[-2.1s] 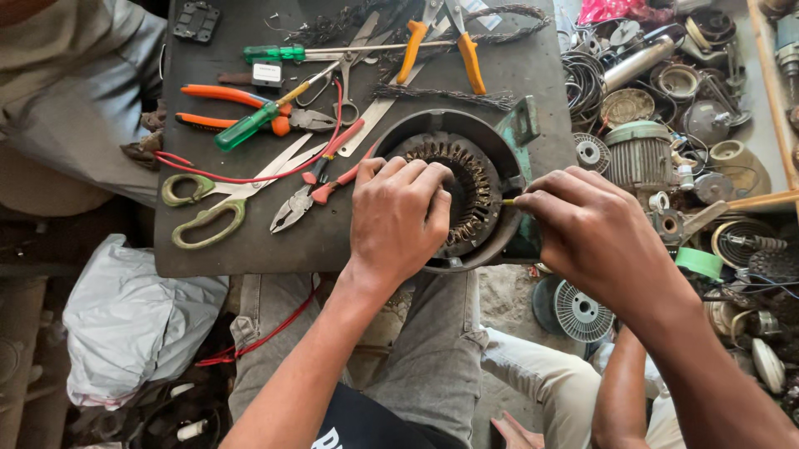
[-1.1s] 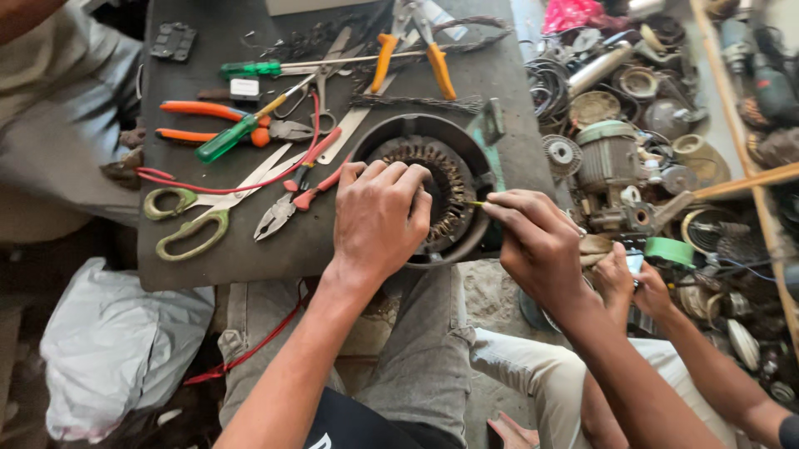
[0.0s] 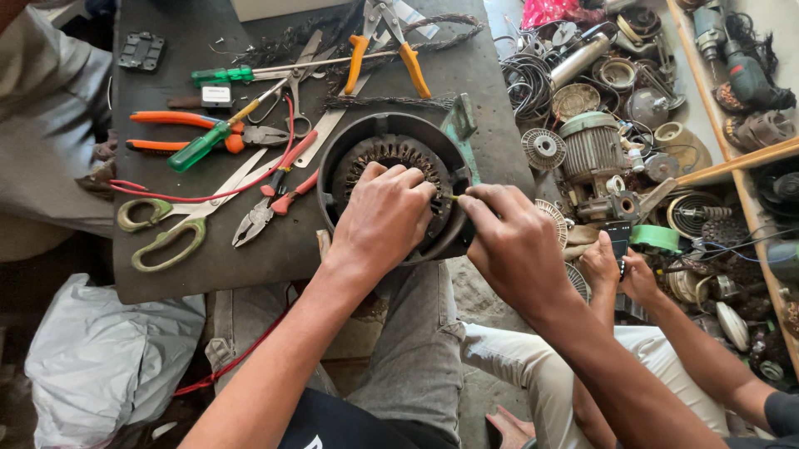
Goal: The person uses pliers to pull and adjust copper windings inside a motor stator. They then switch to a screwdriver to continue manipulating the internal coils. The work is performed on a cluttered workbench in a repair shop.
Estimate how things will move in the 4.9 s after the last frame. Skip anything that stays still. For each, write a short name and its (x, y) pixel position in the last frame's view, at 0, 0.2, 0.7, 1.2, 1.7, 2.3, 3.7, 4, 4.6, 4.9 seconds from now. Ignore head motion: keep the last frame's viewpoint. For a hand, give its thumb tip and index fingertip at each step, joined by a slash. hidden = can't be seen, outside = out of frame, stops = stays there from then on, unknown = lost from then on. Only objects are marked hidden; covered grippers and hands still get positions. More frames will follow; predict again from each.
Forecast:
right hand: (480, 232)/(465, 197) (485, 238)/(465, 201) (474, 229)/(462, 198) (473, 231)/(461, 202) (463, 240)/(456, 207) (484, 233)/(471, 199) (482, 205)/(476, 191) (475, 204)/(478, 190) (458, 206)/(458, 188) (450, 204)/(450, 191)

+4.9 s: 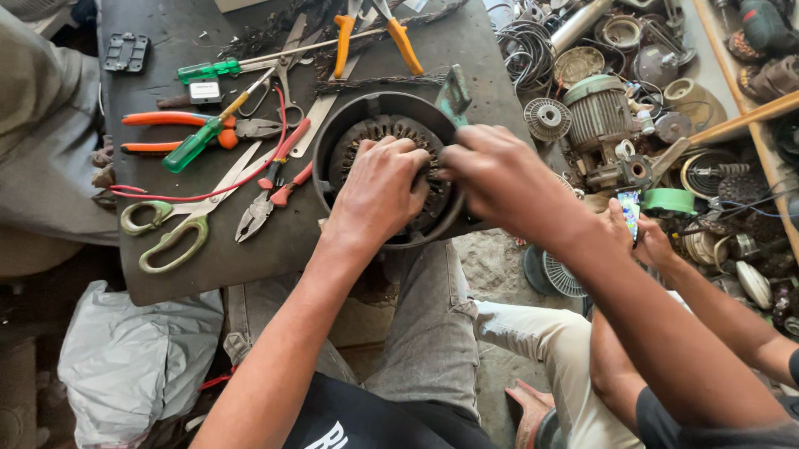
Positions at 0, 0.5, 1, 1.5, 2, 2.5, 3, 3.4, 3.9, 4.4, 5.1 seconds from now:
small yellow screwdriver: (443, 173) (457, 168) (453, 174) (453, 171) (454, 168) (447, 170) (442, 172) (440, 172) (447, 152) hidden hidden
left hand: (422, 183)/(423, 170) (418, 183)/(416, 166) (419, 177)/(419, 169) (421, 179)/(419, 171) (416, 179)/(411, 178) (417, 183)/(413, 169) (412, 184)/(412, 176) (410, 177)/(412, 179) (406, 186)/(404, 189) (410, 182)/(405, 189) (411, 170)/(412, 166)
right hand: (448, 179)/(447, 166) (463, 178)/(456, 160) (466, 179)/(456, 164) (458, 170)/(445, 158) (463, 174)/(466, 160) (452, 178)/(436, 162) (455, 184)/(451, 172) (464, 180)/(449, 165) (473, 159)/(454, 144) (443, 182)/(413, 156) (444, 174)/(436, 160)

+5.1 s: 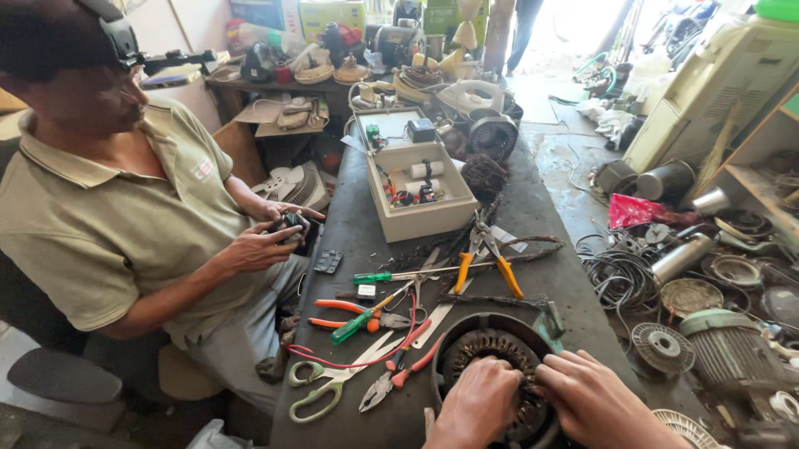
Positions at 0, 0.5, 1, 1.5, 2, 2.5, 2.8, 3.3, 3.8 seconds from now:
small yellow screwdriver: hidden hidden hidden (550, 397) (567, 388) (559, 391) (554, 393) (546, 396) hidden
right hand: (547, 398)/(540, 383) (558, 401)/(559, 390) (557, 406)/(558, 395) (572, 412)/(563, 396) (591, 401)/(580, 388) (568, 413)/(551, 395) (558, 423)/(539, 393) (559, 409)/(551, 389) (564, 416)/(543, 388)

